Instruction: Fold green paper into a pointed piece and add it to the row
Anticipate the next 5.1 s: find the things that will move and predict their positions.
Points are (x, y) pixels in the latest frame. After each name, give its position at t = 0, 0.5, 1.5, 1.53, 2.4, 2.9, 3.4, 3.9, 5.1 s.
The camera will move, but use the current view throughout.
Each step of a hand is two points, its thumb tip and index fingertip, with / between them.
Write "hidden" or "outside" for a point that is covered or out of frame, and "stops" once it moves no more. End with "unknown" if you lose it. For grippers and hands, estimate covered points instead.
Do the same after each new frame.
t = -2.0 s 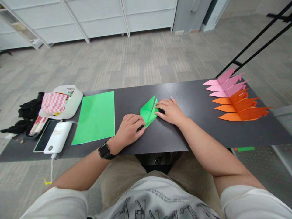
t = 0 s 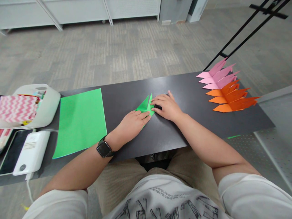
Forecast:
left hand: (144, 122)/(150, 119) (147, 120)/(152, 116) (143, 122)/(149, 121) (142, 122)/(149, 121) (143, 125)/(148, 125) (141, 126)/(148, 126) (140, 126)/(149, 126) (138, 127)/(147, 130) (141, 126)/(149, 124)

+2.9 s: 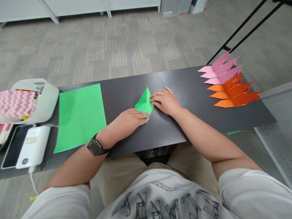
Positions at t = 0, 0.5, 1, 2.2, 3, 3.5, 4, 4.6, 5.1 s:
folded green paper piece: (145, 105) (145, 104) (144, 105) (145, 104) (145, 105) (145, 105) (146, 103) (147, 99) (147, 106)
left hand: (141, 121)/(148, 121) (140, 121)/(149, 122) (138, 122)/(147, 125) (141, 121)/(149, 119) (138, 122)/(148, 122) (140, 122)/(148, 122) (149, 119)/(151, 113) (149, 112)/(151, 110) (140, 105)/(146, 98)

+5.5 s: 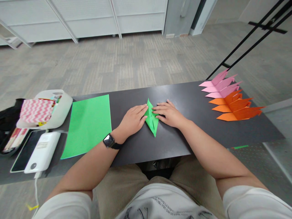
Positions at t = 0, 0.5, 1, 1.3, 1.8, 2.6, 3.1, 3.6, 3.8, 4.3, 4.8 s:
folded green paper piece: (151, 118) (152, 119) (153, 123) (153, 123) (153, 124) (156, 119) stops
left hand: (147, 117)/(149, 108) (148, 118)/(150, 110) (148, 118)/(150, 112) (149, 119)/(150, 112) (149, 121)/(150, 111) (150, 132)/(155, 121) (153, 137)/(157, 122) (152, 139)/(157, 123) (156, 144)/(159, 127) (154, 134)/(153, 123) (155, 139)/(155, 126)

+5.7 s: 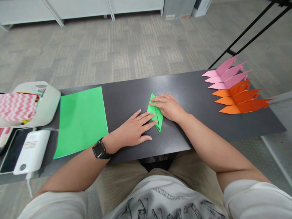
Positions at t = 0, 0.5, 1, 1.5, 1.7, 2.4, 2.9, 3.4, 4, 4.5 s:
left hand: (151, 138)/(156, 123) (149, 136)/(154, 122) (148, 130)/(151, 118) (151, 133)/(155, 121) (150, 134)/(154, 124) (150, 145)/(158, 131) (151, 147)/(159, 131) (152, 132)/(154, 122) (151, 134)/(152, 121) (149, 151)/(156, 127)

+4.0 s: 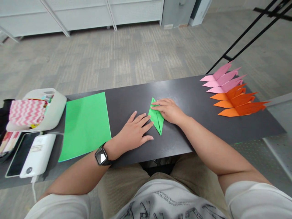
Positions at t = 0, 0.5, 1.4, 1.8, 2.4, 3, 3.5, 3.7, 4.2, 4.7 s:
left hand: (153, 137)/(153, 124) (150, 153)/(157, 130) (156, 128)/(160, 125) (156, 129)/(161, 126) (157, 129)/(161, 125) (157, 129)/(161, 125) (157, 129)/(161, 125) (156, 128)/(161, 125) (159, 128)/(161, 126) (159, 128)/(162, 120)
right hand: (158, 109)/(150, 110) (158, 109)/(150, 110) (158, 109)/(150, 109) (158, 108)/(150, 108) (164, 115)/(161, 116) (168, 134)/(160, 131) (170, 140)/(160, 137) (168, 140)/(161, 136) (171, 136)/(162, 131) (167, 128)/(161, 123)

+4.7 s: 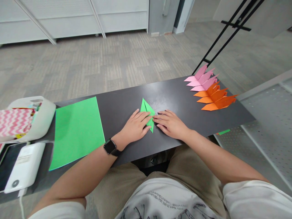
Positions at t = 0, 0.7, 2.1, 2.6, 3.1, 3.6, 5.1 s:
folded green paper piece: (148, 114) (148, 115) (140, 116) (140, 114) (141, 114) (140, 113) (137, 100)
left hand: (151, 127)/(153, 118) (147, 121)/(151, 115) (139, 123)/(140, 119) (139, 122)/(141, 117) (138, 117)/(139, 116) (136, 114)/(136, 115) (111, 106)/(103, 95)
right hand: (158, 125)/(152, 122) (155, 116)/(150, 114) (144, 113)/(140, 117) (146, 120)/(142, 118) (146, 117)/(143, 116) (143, 114)/(141, 111) (147, 102)/(142, 103)

